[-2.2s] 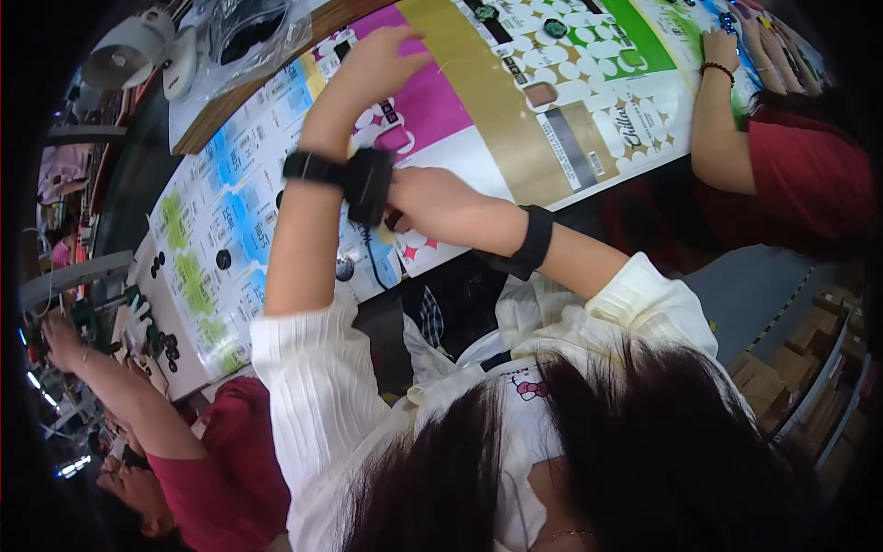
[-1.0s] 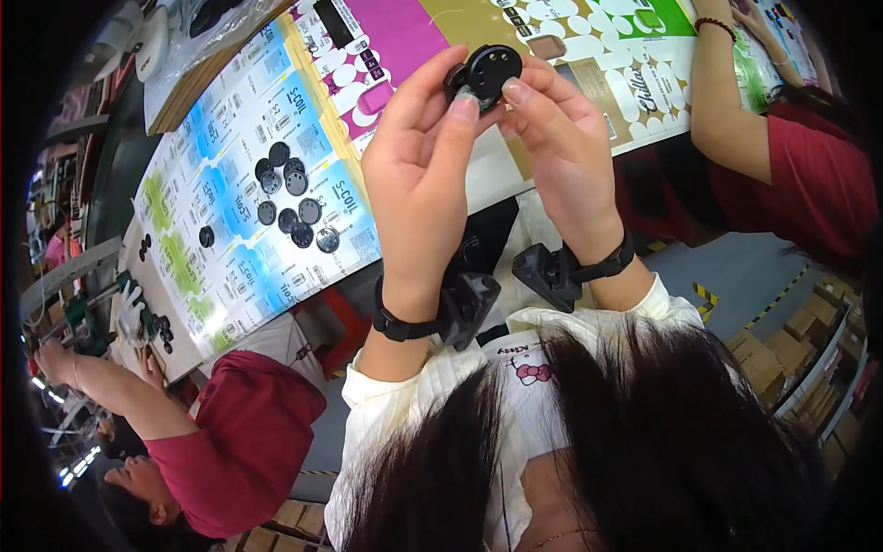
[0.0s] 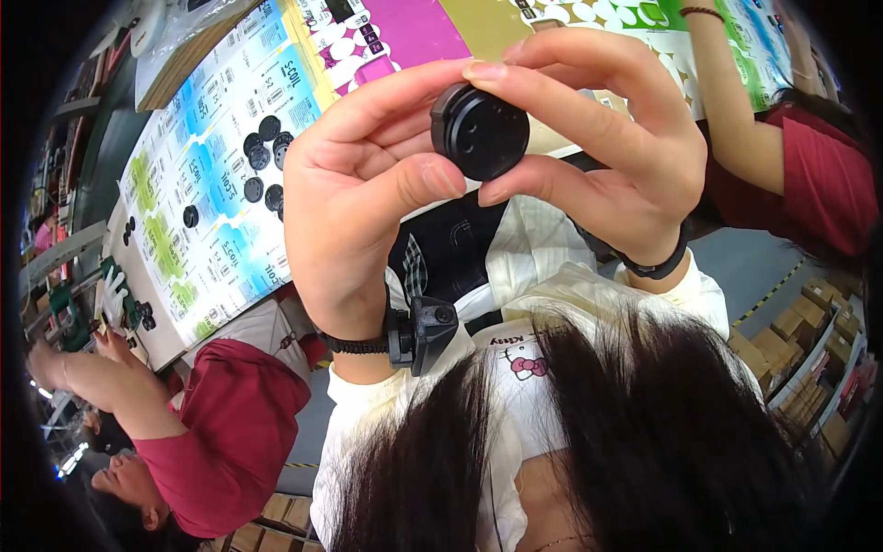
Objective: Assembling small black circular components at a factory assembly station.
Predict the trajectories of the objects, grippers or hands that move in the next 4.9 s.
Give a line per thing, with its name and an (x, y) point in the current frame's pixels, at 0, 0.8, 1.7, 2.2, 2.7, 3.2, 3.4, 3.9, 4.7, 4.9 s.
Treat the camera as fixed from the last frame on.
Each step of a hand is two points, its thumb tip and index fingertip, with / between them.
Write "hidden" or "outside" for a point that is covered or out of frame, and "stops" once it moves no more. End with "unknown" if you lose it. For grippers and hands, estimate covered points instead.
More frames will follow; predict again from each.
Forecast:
black round cover: (488, 135) (478, 123) (455, 112) (170, 240) stops
round housing with green circuit board: (461, 124) (458, 120) (447, 108) (170, 240) stops
black round cover: hidden hidden hidden (406, 110) (514, 38) (676, 31) (653, 25) (620, 50) (612, 91) (606, 93)
round housing with green circuit board: hidden hidden hidden hidden hidden outside (624, 34) (594, 57) (580, 80) (575, 82)
left hand: (455, 157)/(448, 61) (464, 144)/(453, 74) (435, 109)/(438, 66) (174, 235)/(161, 225) outside outside (584, 39)/(593, 22) (540, 94)/(531, 26) (544, 138)/(537, 53) (538, 134)/(536, 50)
right hand: (496, 186)/(484, 72) (531, 149)/(493, 63) (478, 120)/(447, 70) (413, 125)/(391, 97) (524, 53)/(512, 34) (659, 54)/(659, 11) (630, 57)/(629, 9) (568, 108)/(577, 19) (565, 171)/(576, 54) (556, 173)/(565, 53)

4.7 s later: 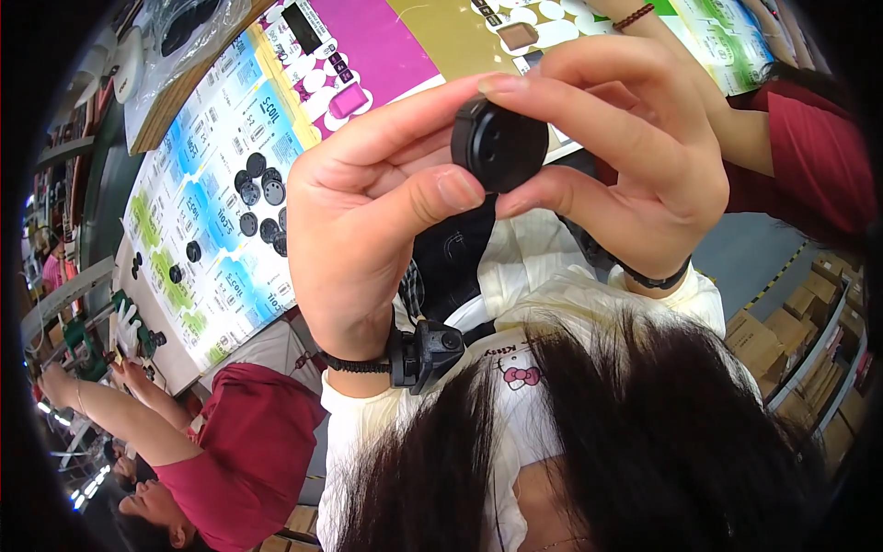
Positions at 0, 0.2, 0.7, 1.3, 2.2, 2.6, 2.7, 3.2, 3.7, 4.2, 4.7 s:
black round cover: (508, 146) (500, 150) (481, 127) (234, 212) (202, 265) stops
round housing with green circuit board: (476, 138) (470, 141) (462, 123) (234, 212) (202, 265) stops
black round cover: (392, 146) (392, 146) (392, 146) (392, 146) (618, 111) (596, 78) (578, 72) (423, 129) (411, 192) (375, 217) (359, 215)
round housing with green circuit board: hidden hidden hidden hidden hidden (456, 33) (410, 54) (383, 134) (345, 212) (356, 204) (354, 211)
left hand: (474, 185)/(477, 81) (469, 180)/(474, 79) (478, 145)/(462, 78) (234, 224)/(228, 199) outside (465, 42)/(460, 30) (428, 57)/(431, 52) (384, 134)/(381, 75) (354, 203)/(361, 94) (368, 222)/(375, 111) (378, 195)/(377, 146)
right hand: (516, 202)/(499, 87) (506, 207)/(484, 90) (510, 154)/(501, 79) (422, 148)/(394, 117) (615, 115)/(608, 103) (598, 89)/(588, 74) (582, 86)/(570, 67) (466, 118)/(433, 73) (474, 183)/(423, 111) (468, 214)/(399, 130) (425, 200)/(394, 130)

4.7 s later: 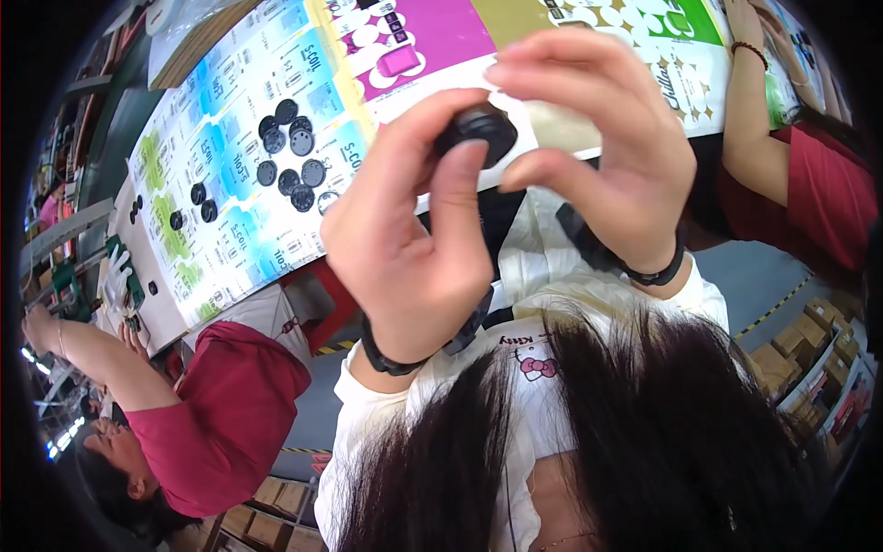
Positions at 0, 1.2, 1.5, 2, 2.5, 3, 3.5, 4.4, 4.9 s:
black round cover: (483, 135) (211, 177) (211, 177) (211, 177) hidden hidden hidden hidden hidden
round housing with green circuit board: (470, 132) (211, 177) (211, 177) (211, 177) hidden hidden hidden hidden hidden
black round cover: (301, 128) (301, 128) (301, 128) (301, 128) (301, 128) (301, 128) (301, 128) (295, 141) (625, 46)
black round cover: hidden (556, 58) (639, 70) (601, 36) (618, 83) (584, 111) (550, 90) (204, 208) (197, 205)
round housing with green circuit board: hidden outside outside (536, 40) (566, 82) (546, 92) (522, 80) (204, 208) (197, 205)
left hand: (457, 140)/(464, 91) outside outside (536, 58)/(542, 23) (516, 91)/(510, 17) (527, 152)/(490, 27) (507, 104)/(484, 39) (209, 208)/(199, 189) (524, 5)/outside
right hand: (503, 156)/(490, 78) (542, 68)/(534, 59) (627, 88)/(616, 61) (580, 65)/(580, 15) (570, 138)/(590, 28) (544, 164)/(554, 43) (539, 136)/(541, 44) (304, 141)/(297, 120) (622, 65)/(615, 44)

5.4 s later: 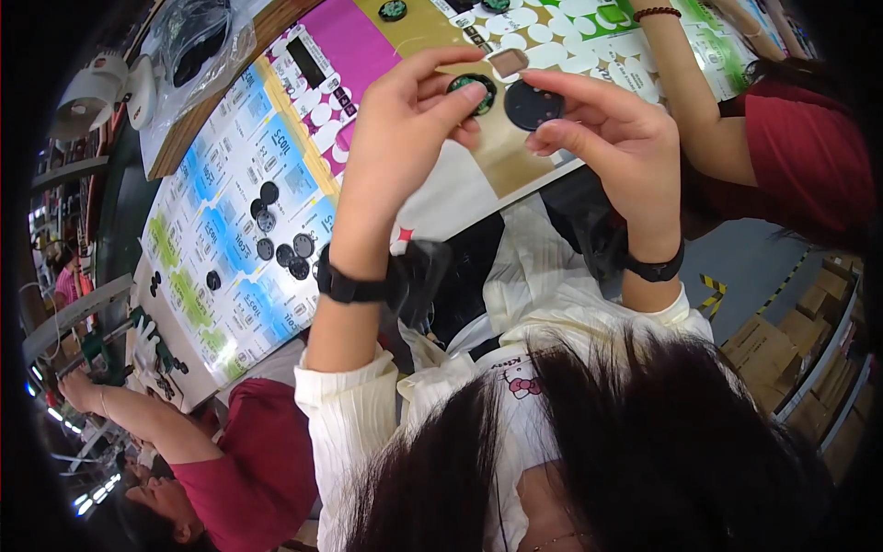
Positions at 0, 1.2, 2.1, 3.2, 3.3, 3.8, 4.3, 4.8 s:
black round cover: (533, 103) (427, 199) (400, 203) (211, 241) stops
round housing with green circuit board: (470, 94) (391, 207) (377, 202) (211, 241) stops
black round cover: (269, 193) (269, 193) (269, 193) (268, 159) (346, 94) (504, 77) (422, 113) (463, 111)
round housing with green circuit board: (393, 10) (393, 10) (393, 10) (393, 10) (393, 10) (390, 42) (400, 127) (399, 156)
left hand: (481, 95)/(480, 71) (384, 214)/(397, 131) (375, 212)/(389, 144) (244, 151)/(235, 128) (307, 68)/(295, 48) (396, 33)/(387, 25) (414, 137)/(402, 96) (389, 153)/(387, 111)
right hand: (551, 128)/(533, 78) (467, 207)/(432, 128) (489, 174)/(461, 124) (276, 166)/(274, 145) (351, 98)/(330, 91) (523, 79)/(505, 55) (443, 110)/(428, 63) (479, 168)/(460, 55)

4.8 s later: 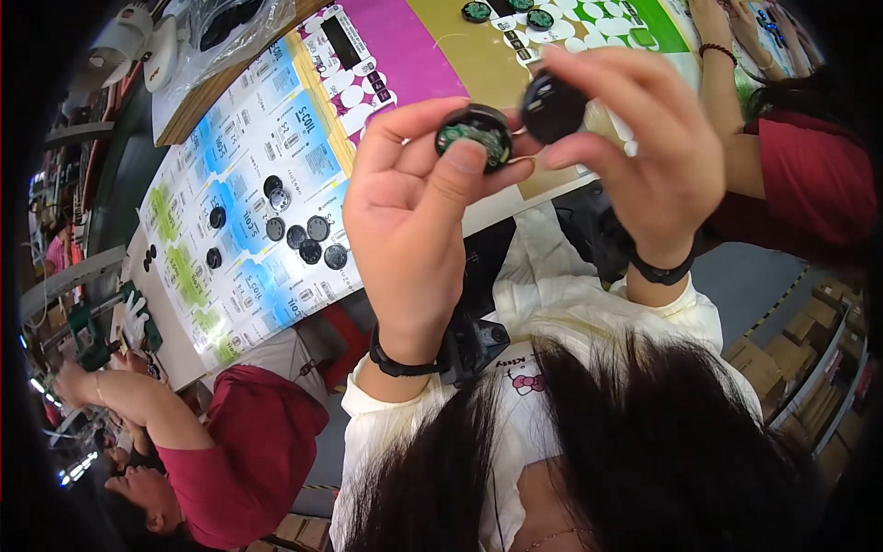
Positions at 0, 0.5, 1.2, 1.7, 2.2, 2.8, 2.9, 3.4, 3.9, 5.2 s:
black round cover: (555, 106) (497, 153) (489, 162) (493, 180) (473, 171) (296, 235) (232, 258) hidden hidden hidden
round housing with green circuit board: (473, 138) (443, 155) (450, 173) (456, 191) (453, 179) (281, 243) (226, 262) hidden hidden hidden
black round cover: (273, 186) (273, 186) (273, 186) (273, 186) (273, 186) (273, 186) (273, 186) (381, 130) (609, 78) (483, 127)
round housing with green circuit board: (476, 11) (476, 11) (476, 11) (476, 11) (476, 11) (476, 11) (476, 11) (476, 11) hidden (455, 132)
left hand: (471, 132)/(460, 94) (435, 126)/(429, 106) (459, 176)/(454, 92) (480, 216)/(469, 104) (476, 177)/(470, 122) (287, 232)/(290, 213) (236, 254)/(231, 236) (263, 148)/(251, 110) (469, 23)/(475, 17) (455, 120)/(449, 97)
right hand: (543, 163)/(553, 56) (507, 195)/(503, 100) (499, 205)/(481, 108) (502, 244)/(485, 127) (497, 190)/(478, 128) (328, 223)/(298, 208) (302, 208)/(265, 205) (336, 135)/(326, 129) (614, 88)/(603, 60) (507, 121)/(491, 79)

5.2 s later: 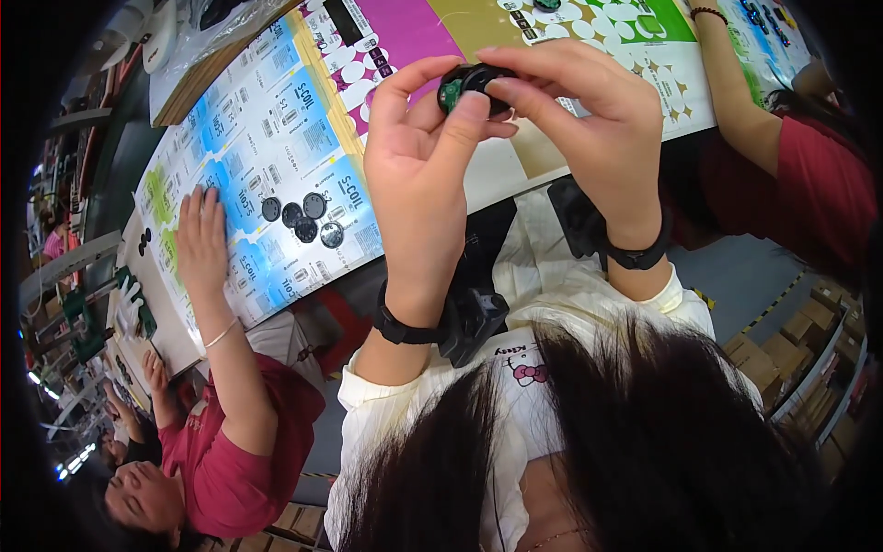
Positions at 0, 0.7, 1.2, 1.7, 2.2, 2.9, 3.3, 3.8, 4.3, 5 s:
black round cover: (488, 88) (466, 138) (468, 140) (419, 198) (362, 228) (199, 232) stops
round housing with green circuit board: (458, 92) (433, 131) (443, 135) (410, 198) (357, 229) (199, 232) stops
black round cover: (278, 176) (278, 176) (278, 176) (278, 176) (278, 176) (459, 107) (594, 110) (532, 74) (512, 108) (489, 141)
round housing with green circuit board: outside outside outside outside outside outside outside (495, 63) (473, 96) (460, 129)
left hand: (457, 88)/(451, 67) (420, 143)/(433, 75) (427, 152)/(433, 86) (421, 202)/(415, 179) (369, 220)/(367, 202) (361, 25)/(357, 1) outside (505, 59)/(492, 31) (470, 108)/(456, 59) (472, 169)/(446, 64)
right hand: (511, 93)/(496, 49) (489, 158)/(485, 119) (493, 160)/(455, 93) (445, 215)/(426, 175) (403, 221)/(383, 192) (477, 108)/(458, 90) (612, 118)/(607, 95) (566, 76)/(553, 30) (526, 139)/(518, 63) (522, 186)/(500, 89)

